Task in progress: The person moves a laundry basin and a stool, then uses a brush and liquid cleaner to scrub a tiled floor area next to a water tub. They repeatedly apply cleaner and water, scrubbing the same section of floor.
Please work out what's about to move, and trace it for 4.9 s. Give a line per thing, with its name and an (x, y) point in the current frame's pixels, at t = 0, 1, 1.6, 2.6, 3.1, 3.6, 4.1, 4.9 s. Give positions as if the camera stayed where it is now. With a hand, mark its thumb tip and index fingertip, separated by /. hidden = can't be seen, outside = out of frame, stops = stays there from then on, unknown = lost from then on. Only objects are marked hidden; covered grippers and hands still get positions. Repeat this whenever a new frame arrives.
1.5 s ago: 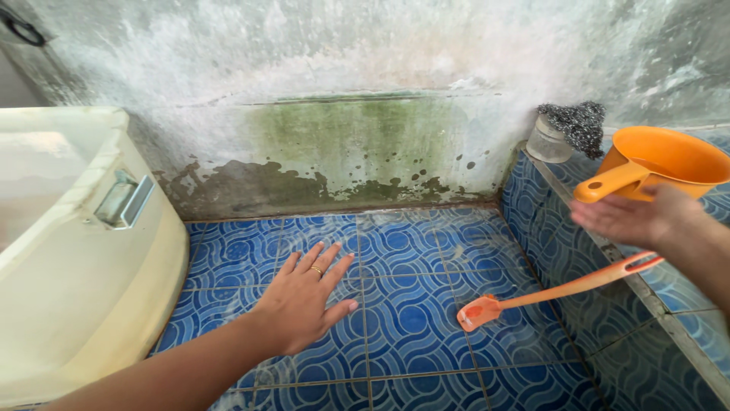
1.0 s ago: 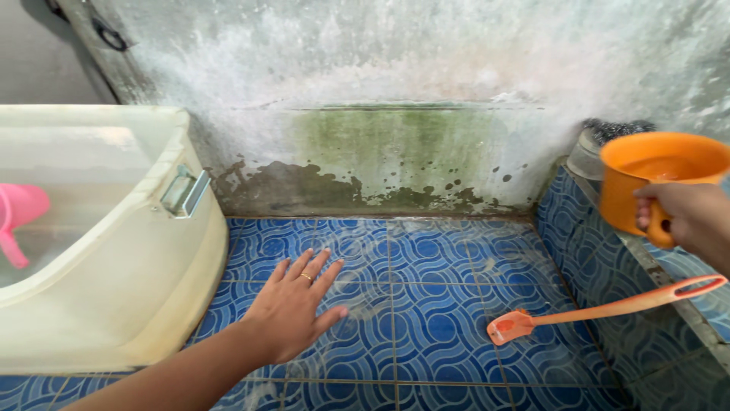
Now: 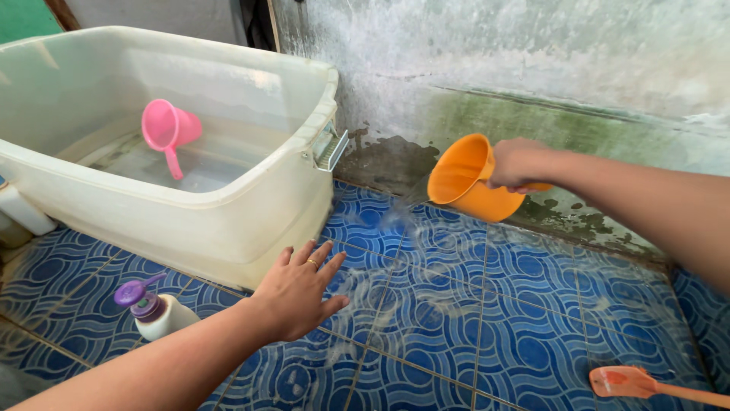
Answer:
orange water dipper: (473, 180) (528, 132) (391, 90) (237, 193) (262, 177) (281, 64) (320, 53) (416, 59)
left hand: (346, 299)/(337, 250) (375, 334)/(367, 279) (443, 135)/(440, 151) (253, 227)/(251, 229) (247, 180)/(252, 184) (267, 71)/(265, 75) (323, 77)/(320, 86) (393, 130)/(392, 117)
right hand: (488, 186)/(513, 188) (592, 186)/(565, 160) (452, 130)/(421, 152) (438, 235)/(447, 206) (461, 236)/(472, 221) (512, 259)/(518, 231) (558, 273)/(560, 240) (577, 307)/(576, 274)

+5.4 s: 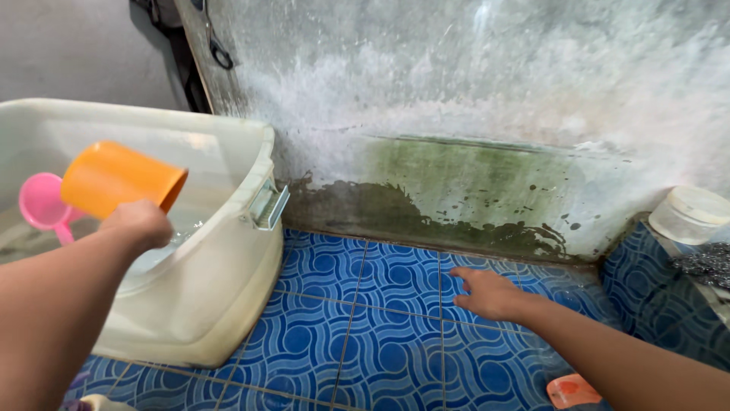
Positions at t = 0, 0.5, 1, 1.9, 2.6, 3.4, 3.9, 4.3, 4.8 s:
orange water dipper: (123, 183) (226, 291) (198, 191) (309, 165) (203, 126) (269, 192) stops
orange long-handled scrub brush: (574, 392) (574, 392) (574, 392) (574, 392) (574, 392) (574, 392) (574, 392) (574, 392) (680, 381)
white bottle with purple pump: (97, 404) (97, 404) (97, 404) (97, 404) (97, 404) (97, 404) outside (228, 376) (369, 327)
left hand: (152, 228)/(150, 223) (184, 255)/(189, 265) (173, 200)/(166, 208) (255, 198)/(252, 187) (205, 191)/(199, 179) (117, 193)/(117, 191) (108, 372)/(101, 358) (244, 329)/(245, 324) (368, 290)/(367, 279)
right hand: (457, 304)/(454, 272) (456, 307)/(454, 279) (459, 299)/(458, 274) (456, 292)/(452, 265) (457, 298)/(453, 269) (438, 299)/(432, 270) (392, 289)/(385, 261) (449, 309)/(439, 281) (642, 377)/(632, 365)

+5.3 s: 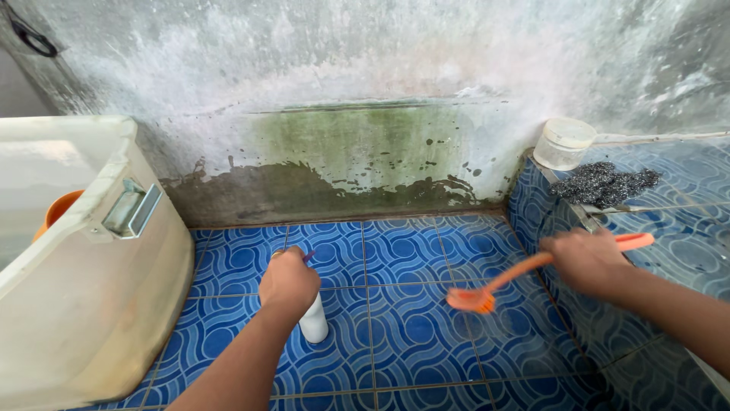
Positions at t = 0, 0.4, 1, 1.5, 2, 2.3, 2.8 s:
orange long-handled scrub brush: (547, 259) (436, 290) (405, 308) (441, 277) (514, 278) (440, 299) (432, 299)
white bottle with purple pump: (310, 314) (310, 317) (312, 315) (302, 295) (235, 297) stops
left hand: (305, 273)/(303, 263) (325, 290)/(291, 239) (329, 300)/(297, 238) (284, 272)/(289, 253) (221, 265)/(212, 249) (272, 253)/(260, 210) (342, 249)/(336, 201)
right hand: (558, 259)/(551, 255) (456, 298)/(454, 309) (427, 316)/(422, 330) (448, 284)/(449, 278) (533, 301)/(526, 278) (467, 327)/(451, 295) (475, 330)/(457, 298)

